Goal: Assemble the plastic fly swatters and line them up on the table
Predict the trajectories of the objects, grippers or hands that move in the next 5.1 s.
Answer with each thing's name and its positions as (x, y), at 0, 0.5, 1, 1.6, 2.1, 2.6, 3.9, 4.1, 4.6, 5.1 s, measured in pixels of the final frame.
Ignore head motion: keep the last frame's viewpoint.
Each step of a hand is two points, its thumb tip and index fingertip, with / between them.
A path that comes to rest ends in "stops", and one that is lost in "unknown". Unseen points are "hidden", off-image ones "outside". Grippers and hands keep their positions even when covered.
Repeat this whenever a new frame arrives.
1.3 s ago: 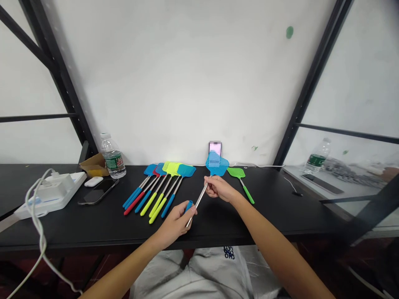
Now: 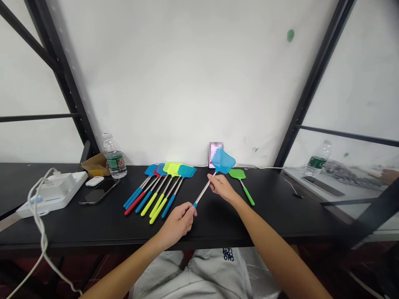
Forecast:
blue fly swatter: (207, 185) (205, 189) (205, 187) (208, 184) (199, 183) (183, 180) (186, 186) stops
green fly swatter: (243, 185) (243, 185) (243, 185) (243, 185) (243, 185) (243, 185) (238, 186) (234, 186) (232, 184) (227, 174)
left hand: (197, 207)/(195, 216) (198, 207)/(195, 216) (197, 206)/(195, 215) (197, 207)/(194, 217) (192, 206)/(188, 219) (175, 201)/(169, 210) (175, 205)/(172, 208) (176, 204)/(173, 206) (179, 201)/(175, 202) (224, 187)/(218, 189)
right hand: (208, 174)/(214, 189) (204, 179)/(210, 195) (206, 176)/(212, 189) (212, 170)/(218, 182) (213, 169)/(215, 182) (233, 169)/(234, 178) (236, 184)/(240, 183) (232, 182)/(235, 186) (229, 180)/(233, 186) (221, 176)/(224, 181)

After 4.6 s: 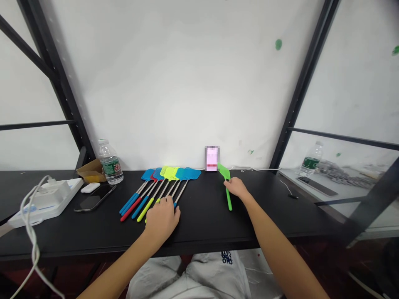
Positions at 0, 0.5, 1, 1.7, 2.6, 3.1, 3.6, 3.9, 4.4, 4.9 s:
green fly swatter: (227, 187) (222, 177) (219, 180) (216, 177) (228, 180) stops
left hand: (176, 206)/(171, 207) (219, 190)/(214, 193) (214, 190)/(213, 194) (212, 186)/(211, 191) (223, 191)/(223, 195) (225, 187)/(222, 196) (226, 185)/(221, 199) (226, 185)/(221, 199) (225, 181)/(219, 197) (221, 179)/(218, 199)
right hand: (225, 184)/(229, 189) (217, 179)/(220, 184) (219, 173)/(218, 181) (216, 174)/(214, 183) (235, 166)/(231, 179) (236, 164)/(232, 178) (233, 164)/(231, 178) (234, 164)/(231, 178) (237, 162)/(233, 176) (237, 161)/(234, 176)

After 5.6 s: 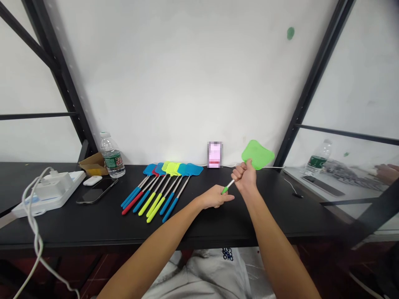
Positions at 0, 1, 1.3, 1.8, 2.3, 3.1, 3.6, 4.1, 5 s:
green fly swatter: (239, 176) (237, 179) (237, 180) (236, 179) (221, 189) (214, 190) (212, 196) (212, 195) (215, 189)
left hand: (238, 197)/(223, 196) (226, 190)/(222, 196) (220, 188)/(216, 192) (209, 186)/(207, 186) (221, 184)/(219, 189) (217, 186)/(216, 192) stops
right hand: (253, 157)/(247, 170) (250, 164)/(247, 172) (250, 169)/(250, 173) (240, 168)/(237, 173) unknown

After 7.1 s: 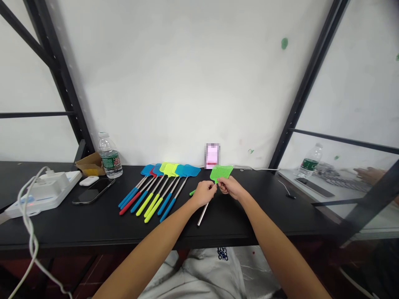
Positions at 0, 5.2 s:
green fly swatter: (213, 189) (229, 174)
left hand: (216, 185)/(215, 194) (211, 184)/(213, 185)

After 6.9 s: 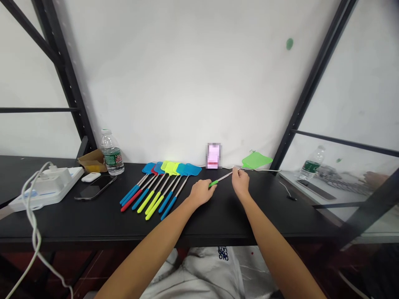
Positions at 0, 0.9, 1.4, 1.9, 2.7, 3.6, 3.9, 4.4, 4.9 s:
green fly swatter: (231, 174) (229, 174) (226, 176) (224, 177) (195, 185) (192, 183) stops
left hand: (216, 185)/(211, 190) (217, 185)/(216, 186) (218, 187)/(214, 192) (218, 187)/(214, 193) (196, 192)/(191, 199) (190, 189)/(186, 191) stops

